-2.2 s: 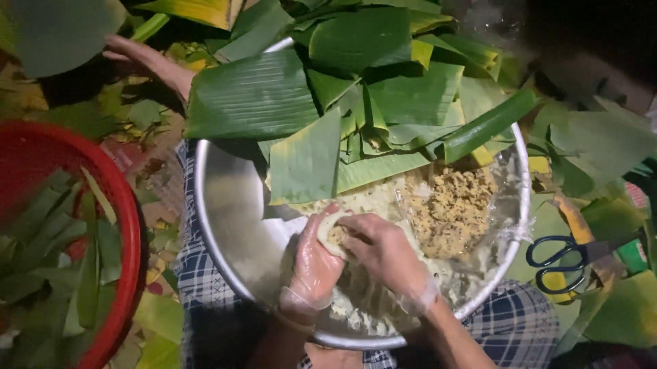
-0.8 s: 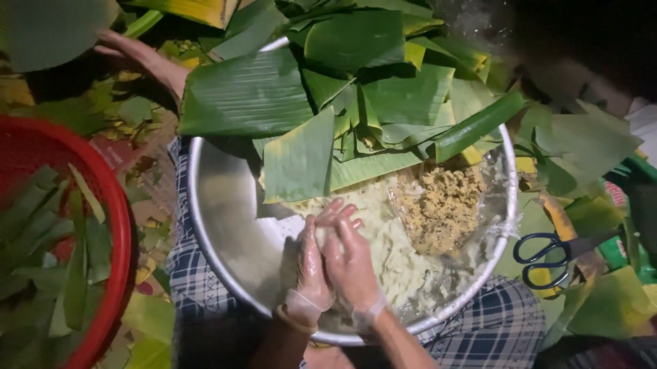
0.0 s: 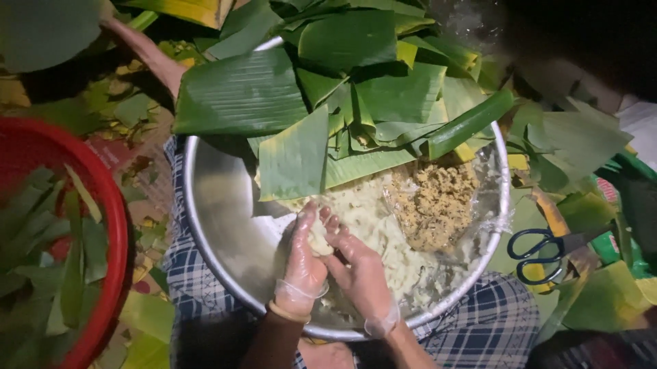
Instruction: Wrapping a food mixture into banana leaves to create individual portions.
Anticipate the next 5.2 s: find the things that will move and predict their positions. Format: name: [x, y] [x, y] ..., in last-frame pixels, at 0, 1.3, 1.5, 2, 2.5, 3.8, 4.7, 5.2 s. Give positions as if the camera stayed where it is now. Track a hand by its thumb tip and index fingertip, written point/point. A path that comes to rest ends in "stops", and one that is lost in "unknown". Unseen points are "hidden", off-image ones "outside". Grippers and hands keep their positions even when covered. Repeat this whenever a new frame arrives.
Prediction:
pale filled dough portion: [319, 238] [373, 260] [376, 240] [316, 225] [325, 242] hidden hidden hidden
yellow-edged banana leaf piece: [294, 158] [312, 151] [322, 173] [303, 204] [334, 237] [318, 230] [302, 249] hidden
left hand: [312, 216]/[315, 202] [316, 173]/[309, 159] [316, 212]/[321, 178] [309, 245]/[296, 224] [313, 242]/[322, 216] [312, 217]/[318, 217] [279, 217]/[289, 229] [79, 274]/[72, 263]
right hand: [324, 262]/[325, 235] [369, 249]/[364, 240] [378, 236]/[382, 209] [326, 245]/[323, 202] [356, 238]/[354, 237] [319, 243]/[319, 218] [304, 262]/[315, 231] [398, 203]/[405, 179]

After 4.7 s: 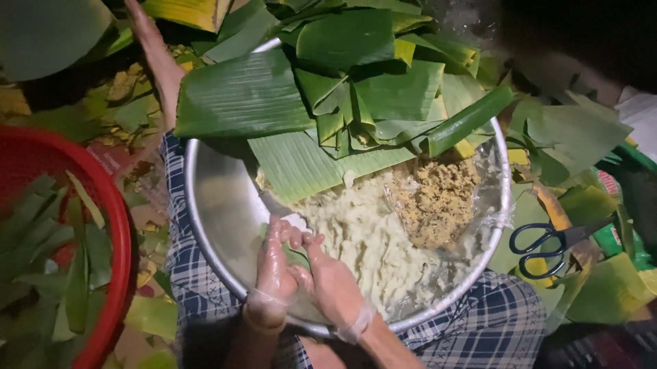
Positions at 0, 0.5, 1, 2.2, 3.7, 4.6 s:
pale filled dough portion: hidden hidden hidden [352, 305] [357, 263] [350, 267]
left hand: [272, 223]/[283, 235] [65, 288]/[57, 277] [314, 218]/[328, 207] [321, 227]/[328, 218] [333, 238]/[336, 228] [331, 242]/[331, 237]
right hand: [299, 268]/[309, 236] [392, 205]/[400, 180] [323, 260]/[326, 266] [347, 330]/[340, 308] [354, 264]/[347, 249] [348, 262]/[337, 249]

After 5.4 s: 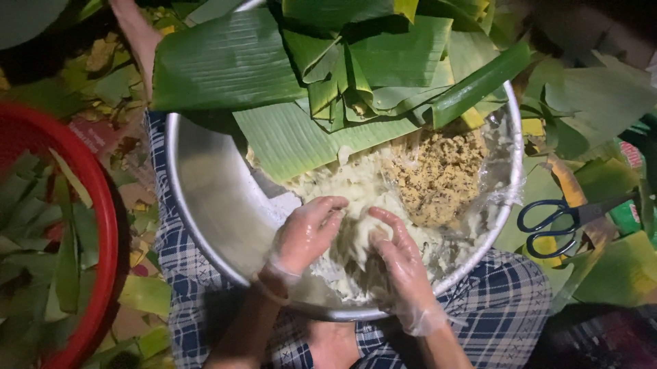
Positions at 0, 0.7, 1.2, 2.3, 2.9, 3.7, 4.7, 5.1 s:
pale filled dough portion: [368, 235] [334, 222] [314, 226] [326, 228] [324, 209] [332, 217] [312, 226] [319, 235]
left hand: [336, 217]/[344, 203] [321, 201]/[331, 193] [320, 217]/[322, 189] [327, 205]/[328, 188] [302, 196]/[318, 185] [329, 217]/[335, 194] [293, 199]/[318, 177] [314, 217]/[321, 184]
right hand: [370, 237]/[365, 207] [328, 230]/[341, 218] [313, 230]/[316, 215] [413, 177]/[412, 180] [322, 228]/[318, 217] [333, 229]/[341, 202] [327, 229]/[334, 178] [320, 238]/[321, 226]

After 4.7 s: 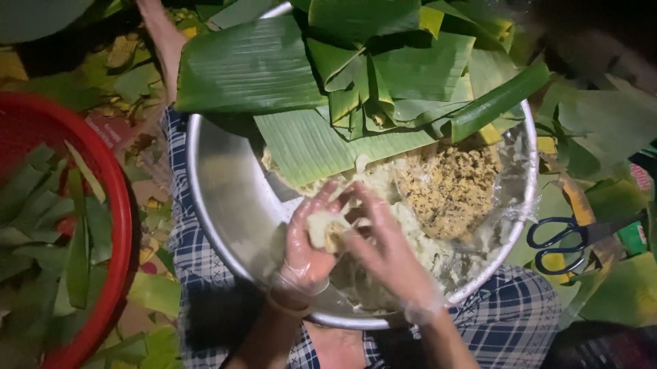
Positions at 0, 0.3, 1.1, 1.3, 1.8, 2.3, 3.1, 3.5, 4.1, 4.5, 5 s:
pale filled dough portion: [326, 231] [333, 240] [333, 225] [327, 234] [313, 260] [325, 245] [310, 252] [306, 250] [313, 245] stops
left hand: [309, 204]/[334, 182] [329, 222]/[338, 189] [325, 223]/[328, 190] [312, 221]/[340, 185] [323, 241]/[327, 185] [313, 221]/[332, 189] [305, 208]/[343, 186] [309, 202]/[338, 188] [310, 203]/[338, 189] [310, 207]/[336, 191] [319, 220]/[332, 194]
right hand: [343, 235]/[351, 185] [335, 243]/[335, 231] [335, 236]/[352, 185] [326, 239]/[331, 205] [290, 270]/[294, 219] [318, 252]/[308, 214] [295, 268]/[296, 234] [302, 256]/[303, 245] [310, 250]/[308, 241] [311, 251]/[309, 240] [313, 247]/[313, 243]

